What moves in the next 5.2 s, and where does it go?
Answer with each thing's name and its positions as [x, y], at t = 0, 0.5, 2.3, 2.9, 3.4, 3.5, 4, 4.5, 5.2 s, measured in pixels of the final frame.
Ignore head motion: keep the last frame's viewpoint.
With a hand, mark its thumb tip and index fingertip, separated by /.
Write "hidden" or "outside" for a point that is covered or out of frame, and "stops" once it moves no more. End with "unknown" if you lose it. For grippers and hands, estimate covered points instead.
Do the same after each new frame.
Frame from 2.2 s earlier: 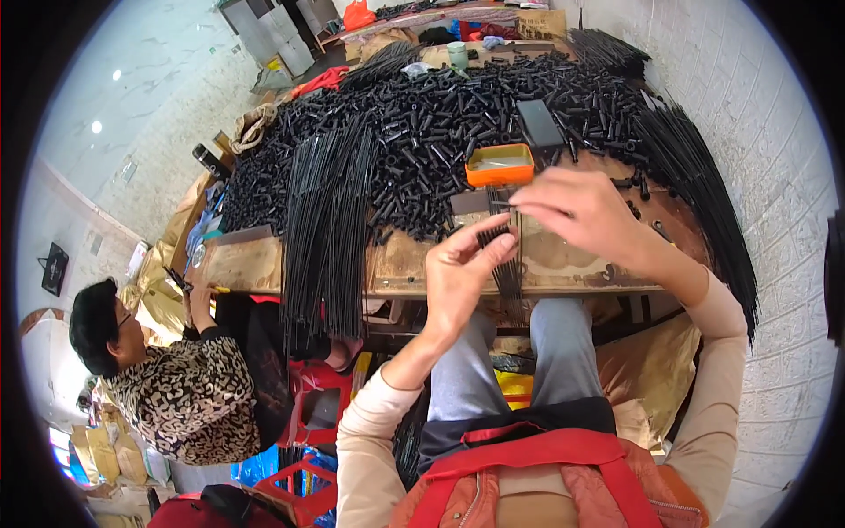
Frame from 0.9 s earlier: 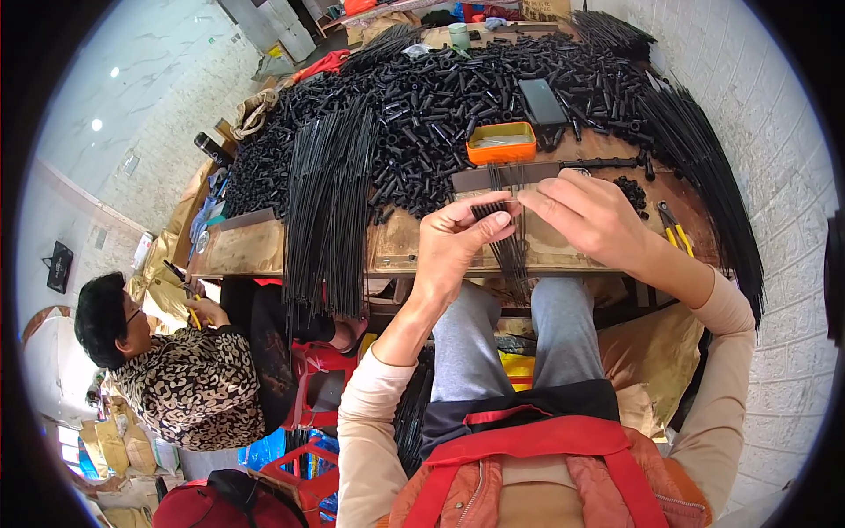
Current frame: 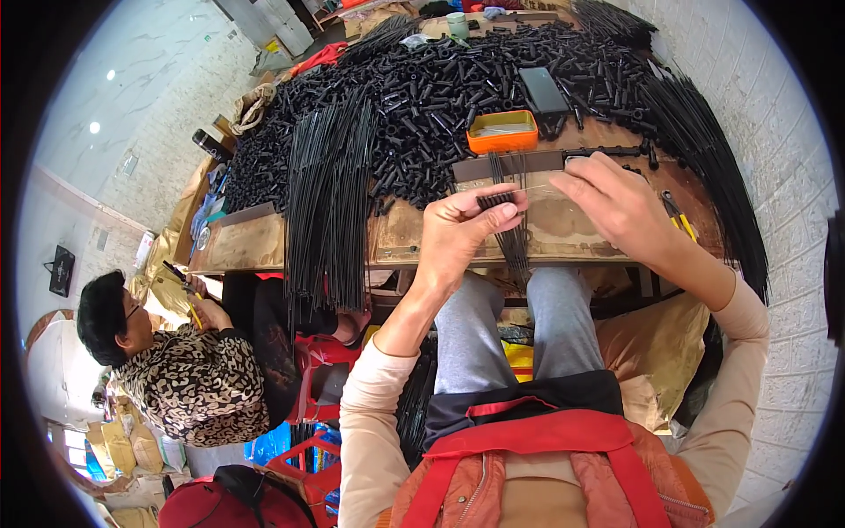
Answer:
bundle of black umbrella ribs: [510, 238] [509, 240] [512, 217] hidden hidden hidden hidden [509, 215] [512, 242]
thin silver wire: [531, 189] [515, 195] [523, 271] hidden hidden hidden hidden [521, 263] [521, 321]
left hand: [509, 207]/[512, 186] [506, 208]/[509, 187] [525, 275]/[538, 226] unknown
right hand: [583, 201]/[561, 177] [564, 207]/[541, 190] [537, 161]/[524, 154] [536, 161]/[524, 155] [519, 156]/[515, 151] [523, 153]/[522, 149] [509, 145]/[505, 139] [508, 126]/[504, 127] [532, 151]/[524, 149]

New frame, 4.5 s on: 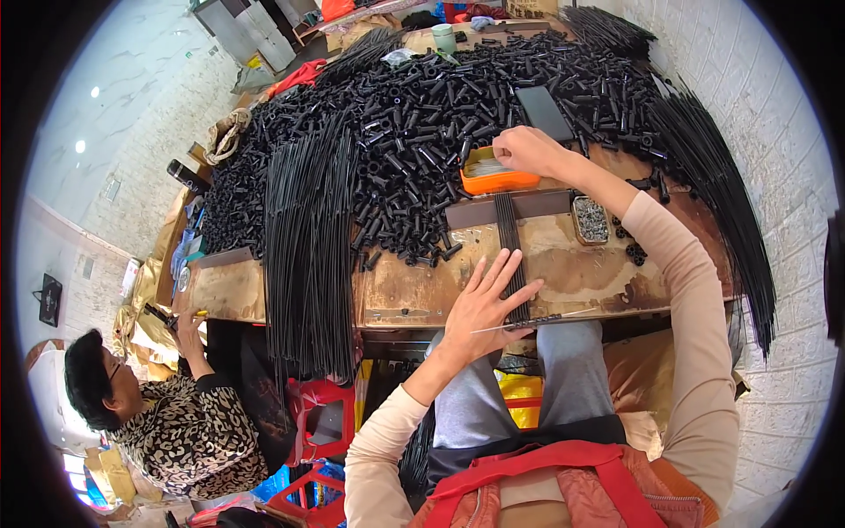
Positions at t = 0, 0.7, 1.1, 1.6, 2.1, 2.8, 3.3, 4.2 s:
bundle of black umbrella ribs: [512, 268] [516, 299] [516, 315] stops
thin silver wire: [526, 322] [526, 387] [525, 423] [527, 424] [529, 421] stops
left hand: [529, 332]/[544, 282] [516, 324]/[543, 288] [505, 325]/[541, 292] stops
right hand: [508, 157]/[503, 158] [536, 188]/[527, 186] [544, 196]/[526, 190] [543, 197]/[524, 191] stops

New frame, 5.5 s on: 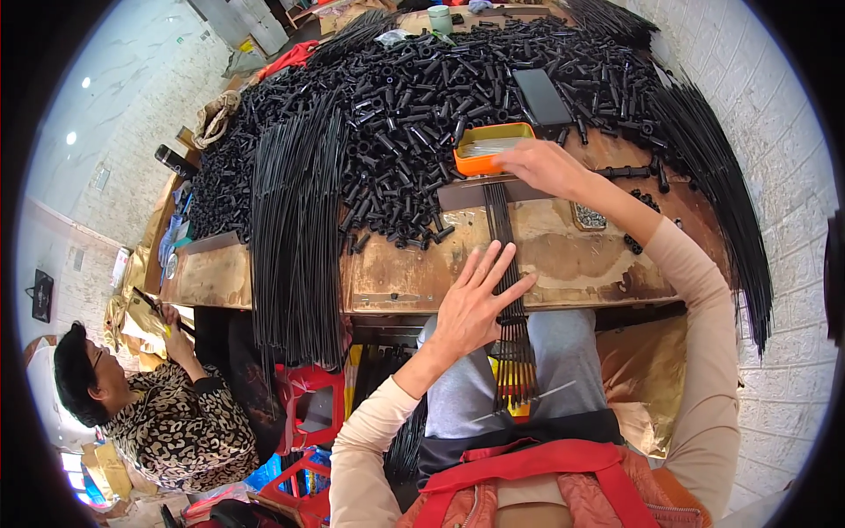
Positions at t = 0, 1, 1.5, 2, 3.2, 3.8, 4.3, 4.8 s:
bundle of black umbrella ribs: [510, 296] [588, 347] [584, 341] [582, 338] [544, 330] [544, 336] [544, 398] [544, 430]
thin silver wire: [524, 401] hidden hidden hidden hidden hidden hidden [527, 359]
thin silver wire: [490, 182] hidden hidden hidden hidden hidden hidden [528, 351]
black plastic umbrella runner tube: hidden hidden hidden hidden hidden [394, 142] [422, 226] [460, 339]
left hand: [497, 312]/[537, 275] [588, 367]/[586, 381] [580, 327]/[616, 313] [559, 390]/[563, 370] [389, 135]/[387, 129] [412, 151]/[401, 150] [626, 322]/[617, 297] [492, 325]/[500, 316]
right hand: [512, 169]/[505, 162] [656, 174]/[569, 145] [632, 255]/[640, 218] [594, 334]/[575, 338] [537, 323]/[534, 323] [535, 326]/[531, 322] [554, 338]/[518, 344] [531, 396]/[527, 393]

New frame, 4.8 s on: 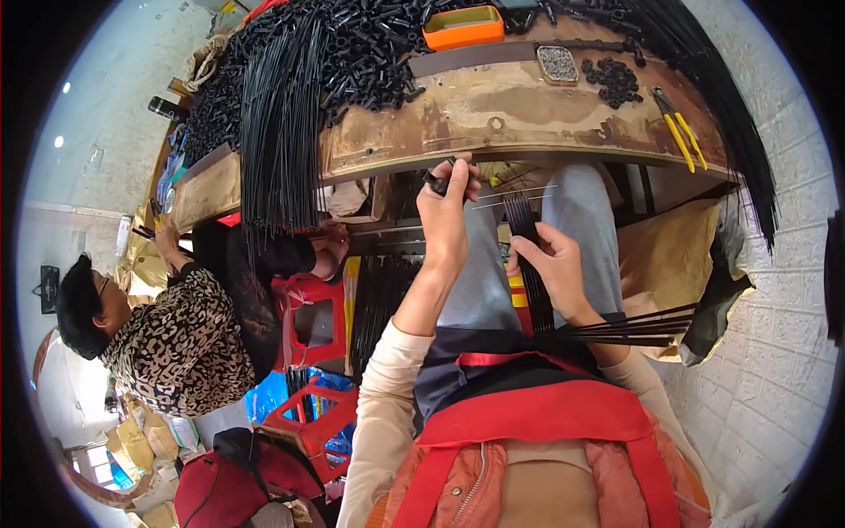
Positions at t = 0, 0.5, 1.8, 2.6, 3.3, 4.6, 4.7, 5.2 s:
thin silver wire: [508, 202] [526, 192] [523, 190] [524, 192] [519, 193] stops
thin silver wire: [508, 193] [526, 184] [523, 182] [524, 183] [522, 184] stops
black plastic umbrella runner tube: [437, 183] [438, 191] [445, 193] [452, 200] [448, 211] [454, 207] stops
small black plastic notch piece: hidden [467, 173] [480, 177] [488, 181] stops
left hand: [467, 165]/[477, 161] [467, 176]/[473, 174] [478, 183]/[482, 178] [484, 191]/[491, 180] [488, 206]/[476, 196] [492, 205]/[490, 185] stops
right hand: [516, 242]/[513, 242] [517, 233]/[516, 232] [516, 229]/[515, 229] [516, 232]/[514, 231] [512, 232]/[511, 231] [513, 225]/[507, 223] stops

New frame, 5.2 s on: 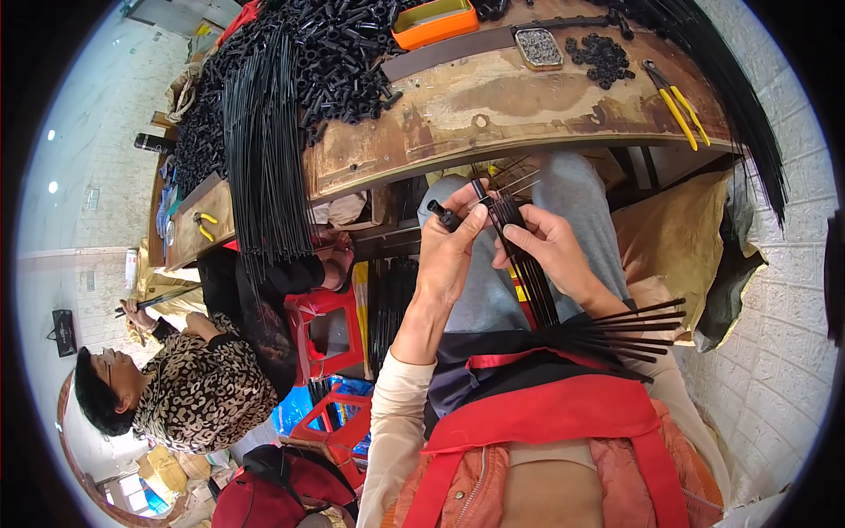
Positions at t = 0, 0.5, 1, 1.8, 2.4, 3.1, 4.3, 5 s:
bundle of black umbrella ribs: [532, 280] [531, 276] [532, 277] [528, 278] [526, 276] [527, 278] [519, 269] [482, 272]
thin silver wire: [508, 198] [510, 195] [507, 196] [507, 197] [504, 195] [509, 192] [503, 190] [494, 210]
thin silver wire: [508, 187] [510, 184] [506, 185] [505, 187] [501, 187] [504, 184] [500, 183] [489, 205]
black plastic umbrella runner tube: [444, 215] [452, 220] [458, 225] [466, 158] [463, 161] [467, 170] [464, 169] [431, 197]
left hand: [483, 208]/[483, 187] [479, 212]/[490, 199] [480, 207]/[498, 192] [478, 180]/[473, 166] [470, 180]/[465, 161] [481, 210]/[465, 193] [474, 207]/[469, 180] [457, 247]/[448, 211]
right hand: [508, 229]/[499, 229] [512, 228]/[500, 228] [512, 232]/[494, 223] [511, 234]/[492, 218] [510, 229]/[491, 214] [510, 228]/[491, 211] [503, 229]/[484, 219] [488, 258]/[483, 244]

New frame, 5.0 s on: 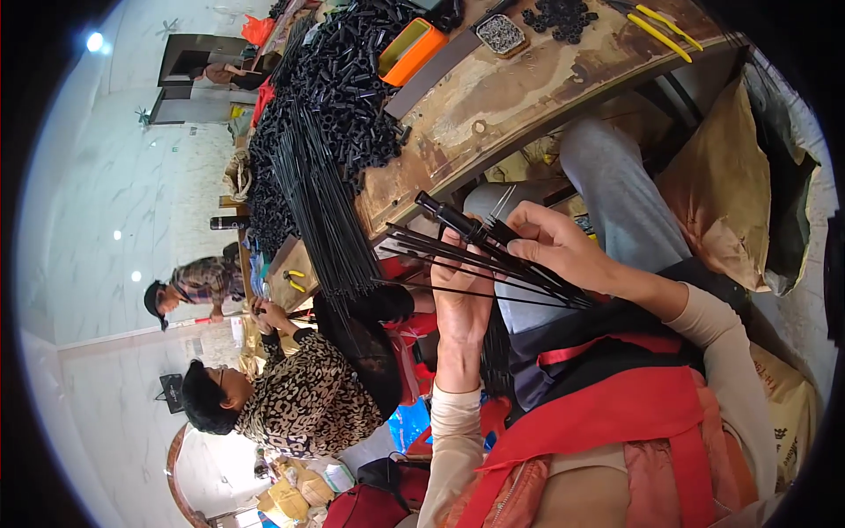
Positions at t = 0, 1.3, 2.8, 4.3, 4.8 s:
bundle of black umbrella ribs: [508, 267] [503, 258] [503, 256] [495, 236] [483, 237]
black plastic umbrella runner tube: [442, 213] [441, 208] [442, 209] [447, 168] [435, 175]
left hand: [473, 250]/[463, 220] [463, 245]/[465, 210] [475, 244]/[465, 206] [466, 211]/[480, 190] [478, 209]/[471, 196]
right hand: [511, 252]/[506, 239] [506, 247]/[509, 241] [503, 238]/[505, 242] [502, 215]/[499, 213] [496, 222]/[498, 216]

